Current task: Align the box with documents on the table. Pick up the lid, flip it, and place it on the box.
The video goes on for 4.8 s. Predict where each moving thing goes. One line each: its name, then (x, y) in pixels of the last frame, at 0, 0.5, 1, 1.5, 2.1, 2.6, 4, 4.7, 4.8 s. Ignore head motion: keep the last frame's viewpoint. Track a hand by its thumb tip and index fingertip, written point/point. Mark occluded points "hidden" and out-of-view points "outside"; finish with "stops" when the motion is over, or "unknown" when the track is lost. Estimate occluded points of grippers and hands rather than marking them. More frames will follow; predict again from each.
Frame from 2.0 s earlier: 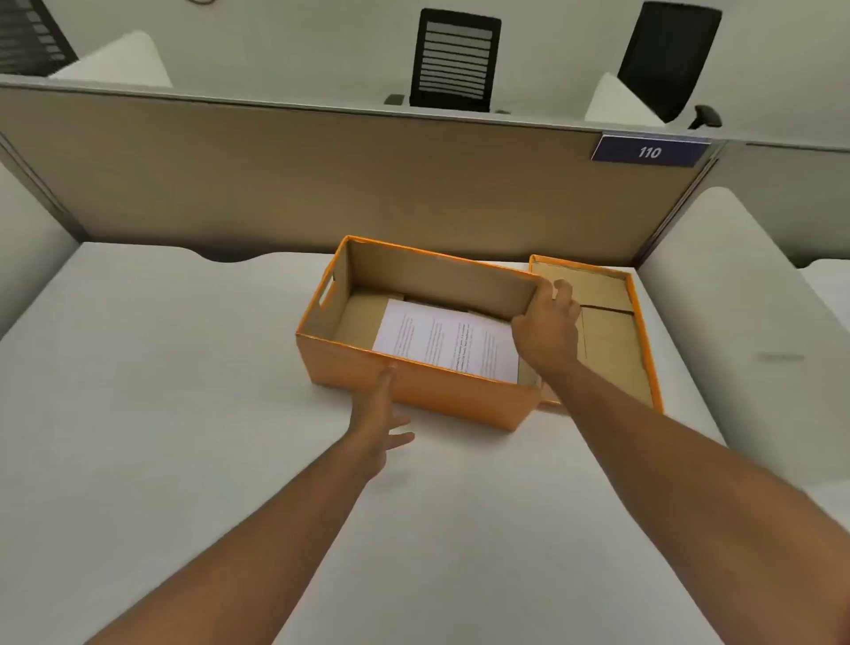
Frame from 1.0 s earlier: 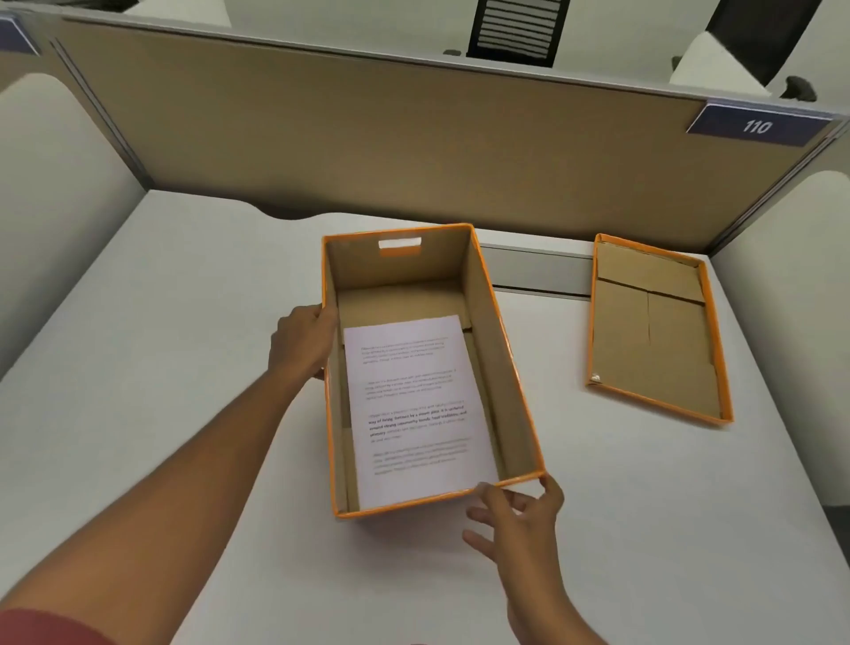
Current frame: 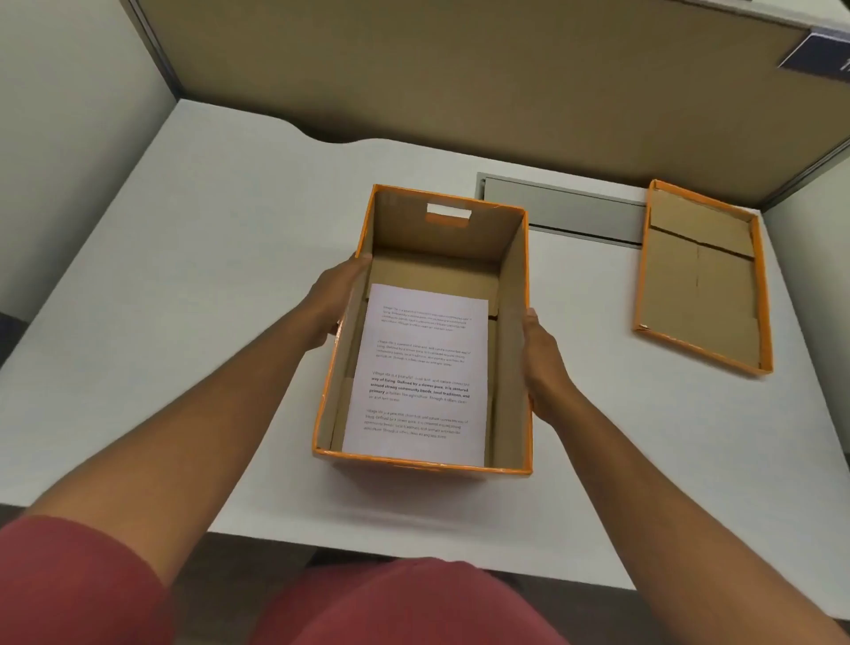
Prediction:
orange cardboard box with document: (430, 332) (430, 345) (425, 361) (418, 374) stops
orange box lid: (703, 275) (703, 275) (703, 275) (703, 275) (703, 275) (703, 275) (668, 324) (650, 292) (635, 287)
left hand: (371, 250)/(358, 260) (359, 274)/(353, 275) (350, 294)/(346, 291) (356, 293)/(338, 271) (623, 359)/(609, 311) (662, 399)/(657, 357) (718, 378)/(692, 358) (749, 371)/(726, 306) (735, 363)/(710, 297)
right hand: (537, 304)/(510, 324) (528, 331)/(517, 344) (526, 352)/(513, 361) (520, 350)/(516, 353) (654, 350)/(656, 337) (682, 416)/(680, 388) (831, 350)/(830, 329) (707, 385)/(697, 367) (687, 381)/(673, 369)

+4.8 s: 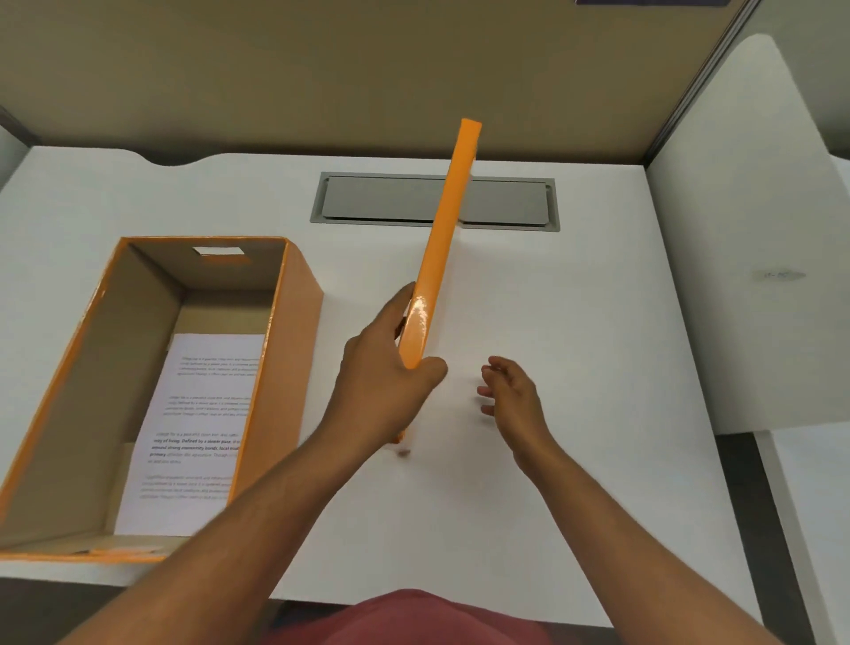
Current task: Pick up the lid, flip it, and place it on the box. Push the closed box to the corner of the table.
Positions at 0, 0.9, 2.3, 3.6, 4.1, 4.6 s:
orange cardboard box with document: (173, 394) (173, 394) (173, 394) (174, 412) (179, 416) (178, 403)
orange box lid: (433, 273) (270, 320) (241, 361) (217, 376) (217, 380) (232, 380)
left hand: (443, 353)/(419, 280) (55, 352)/(57, 323) (43, 344)/(37, 308) (54, 362)/(91, 353) (88, 373)/(90, 378) (44, 362)/(102, 355)
right hand: (489, 371)/(487, 357) (283, 351)/(324, 323) (217, 341)/(267, 305) (155, 379)/(270, 342) (160, 390)/(219, 370) (159, 383)/(212, 365)

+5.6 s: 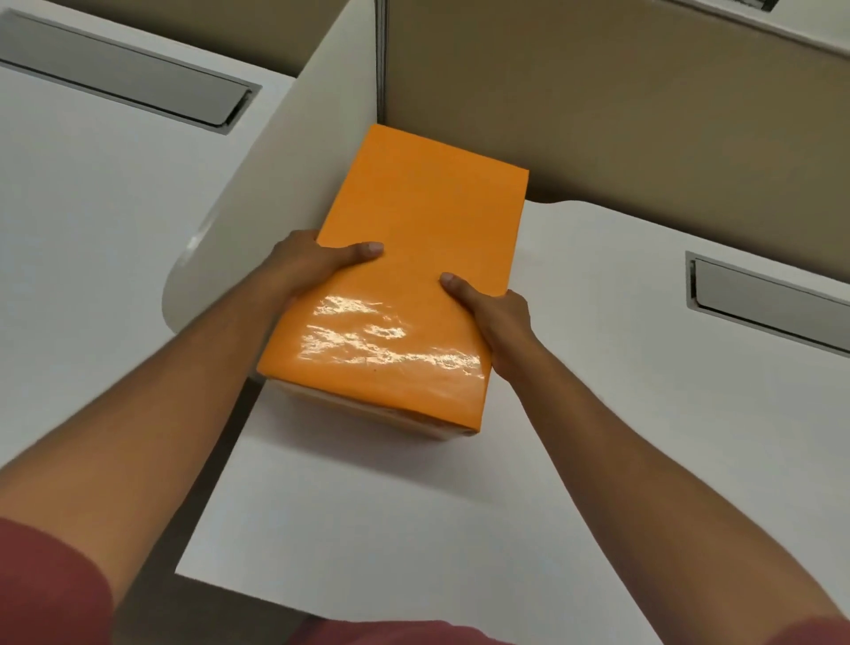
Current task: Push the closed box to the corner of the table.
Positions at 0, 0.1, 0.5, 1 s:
orange cardboard box with document: (402, 303) (402, 301) (402, 279) (412, 207)
orange box lid: (408, 273) (406, 272) (407, 253) (416, 171)
left hand: (386, 242)/(356, 241) (385, 242)/(336, 229) (396, 297)/(379, 255) (404, 197)/(389, 162)
right hand: (440, 274)/(464, 280) (443, 265)/(480, 278) (414, 322)/(445, 279) (419, 214)/(448, 184)

